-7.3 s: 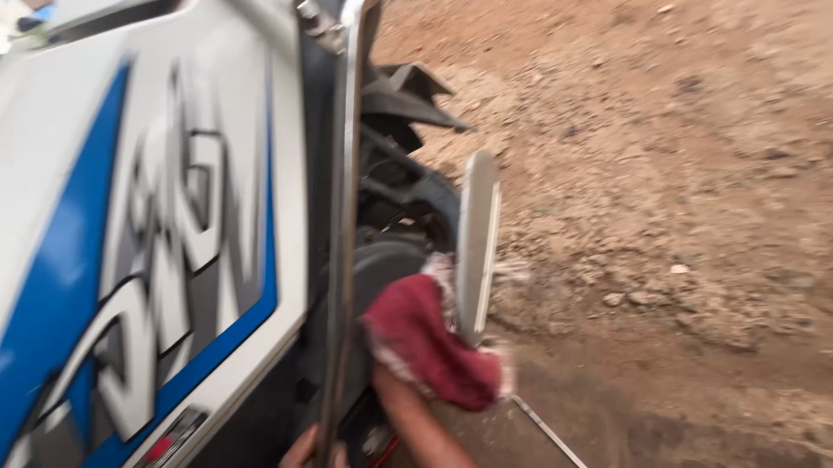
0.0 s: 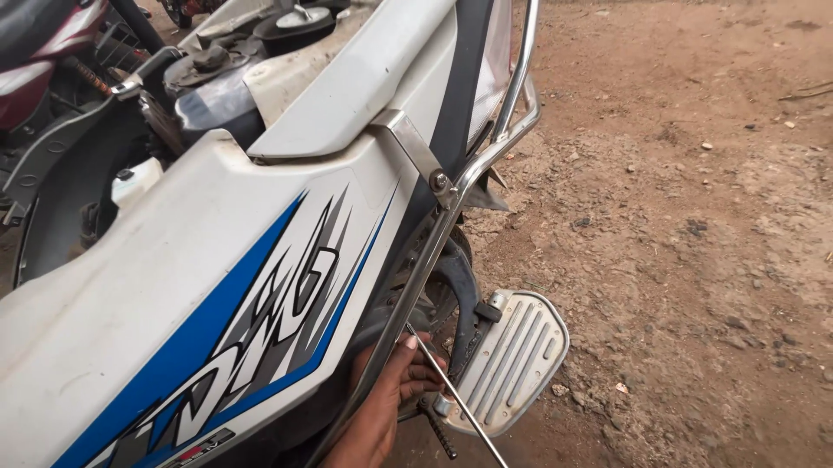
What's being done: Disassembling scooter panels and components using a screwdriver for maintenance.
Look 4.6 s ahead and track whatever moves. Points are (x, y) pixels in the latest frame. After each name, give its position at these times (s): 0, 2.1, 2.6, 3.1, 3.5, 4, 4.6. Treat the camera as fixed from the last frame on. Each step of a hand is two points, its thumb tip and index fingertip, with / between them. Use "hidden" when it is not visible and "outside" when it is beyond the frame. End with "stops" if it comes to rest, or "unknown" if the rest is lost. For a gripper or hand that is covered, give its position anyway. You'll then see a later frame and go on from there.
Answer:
green-handled screwdriver: hidden (501, 409) (491, 415) (495, 436) (516, 414) (521, 425) (518, 408)
left hand: (412, 335)/(428, 341) (469, 384)/(489, 385) (465, 385)/(490, 387) (466, 393)/(488, 403) (471, 398)/(495, 398) (484, 393)/(509, 400) (445, 364)/(447, 356)

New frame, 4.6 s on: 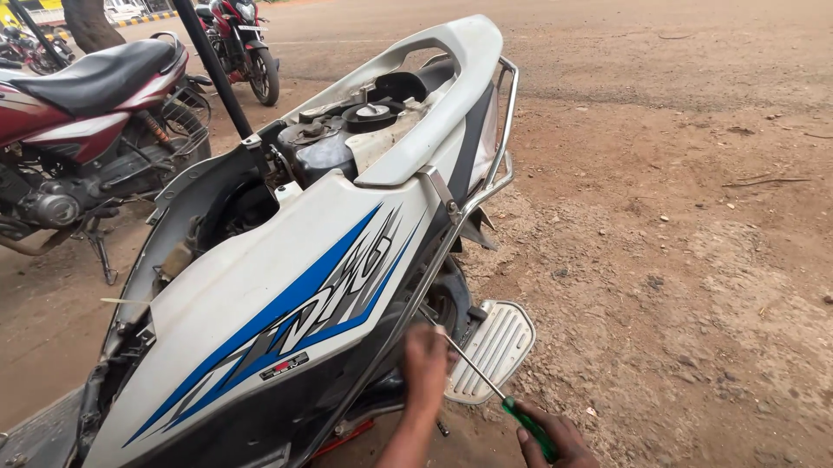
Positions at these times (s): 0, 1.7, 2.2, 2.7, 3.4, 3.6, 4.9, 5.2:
green-handled screwdriver: (489, 383) outside outside (591, 467) (503, 419) stops
left hand: (439, 334)/(440, 333) (435, 440)/(453, 453) (458, 423)/(457, 428) (475, 464)/(473, 462) (476, 426)/(486, 408) (477, 425)/(489, 406) (506, 412)/(517, 414) (506, 410)/(517, 412)
right hand: (524, 427)/(527, 404) outside unknown

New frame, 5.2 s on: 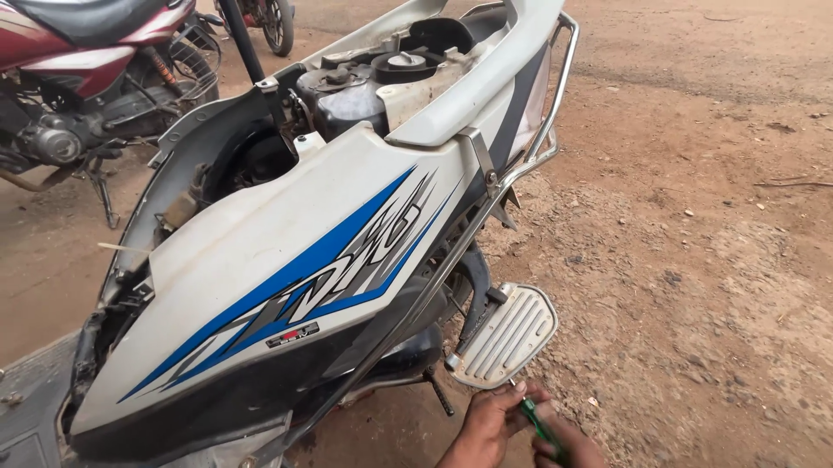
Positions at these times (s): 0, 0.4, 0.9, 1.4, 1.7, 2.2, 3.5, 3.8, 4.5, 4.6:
green-handled screwdriver: (517, 391) (516, 392) (520, 393) (521, 384) (519, 388) (525, 380) (527, 365) (520, 369) (522, 376) (517, 388)
left hand: (521, 385)/(531, 388) (519, 385)/(531, 388) (514, 377)/(524, 375) (513, 373)/(520, 367) (510, 372)/(516, 369) (516, 369)/(524, 363) unknown

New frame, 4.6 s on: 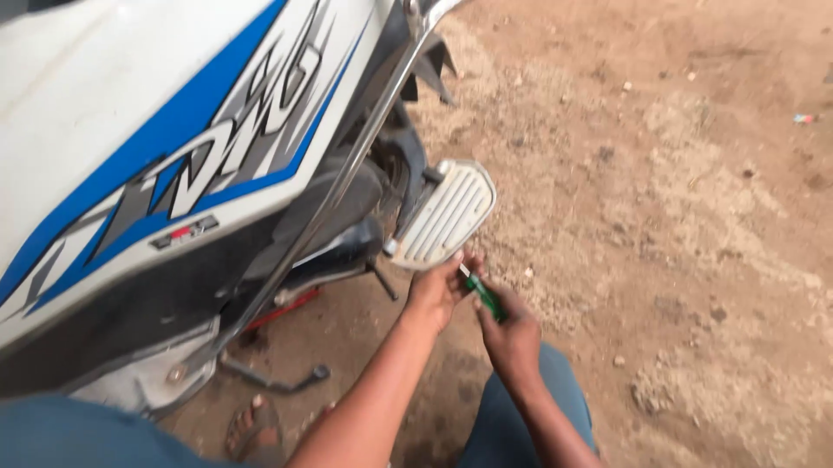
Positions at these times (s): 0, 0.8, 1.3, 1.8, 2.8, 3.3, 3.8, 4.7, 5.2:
green-handled screwdriver: (465, 272) (483, 256) (484, 259) (482, 258) (467, 273) (470, 274) (469, 276) (492, 375) (485, 359)
left hand: (459, 251)/(469, 248) (475, 246)/(481, 240) (474, 246)/(482, 238) (472, 249)/(480, 240) (448, 263)/(460, 252) (388, 200)/(404, 193) (391, 188)/(403, 184) (417, 332)/(417, 327) unknown
right hand: (488, 292)/(486, 282) (518, 282)/(510, 274) (517, 285)/(507, 281) (520, 288)/(505, 283) (506, 295)/(490, 288) (496, 304)/(493, 289) (496, 309)/(495, 296) (546, 391)/(548, 386) unknown

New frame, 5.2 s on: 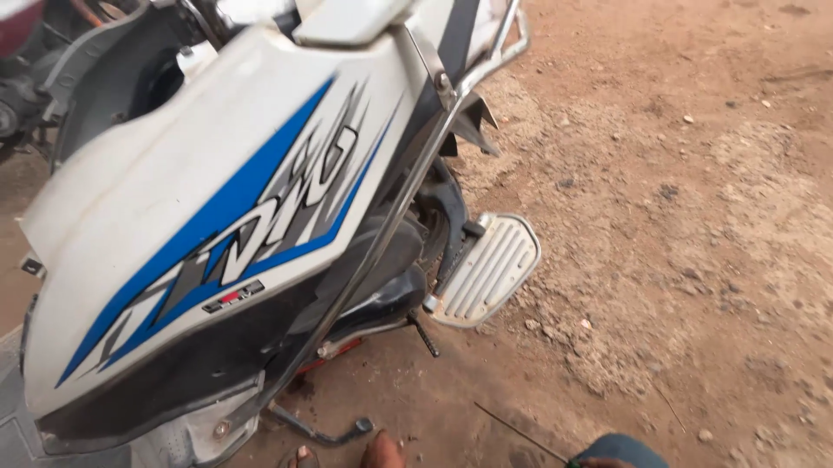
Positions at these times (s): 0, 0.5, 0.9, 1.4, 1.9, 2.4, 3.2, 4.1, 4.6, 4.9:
green-handled screwdriver: (533, 418) (525, 401) (478, 349) (453, 351) (395, 349) (386, 346) (385, 347) (381, 337) (381, 326) (377, 329)

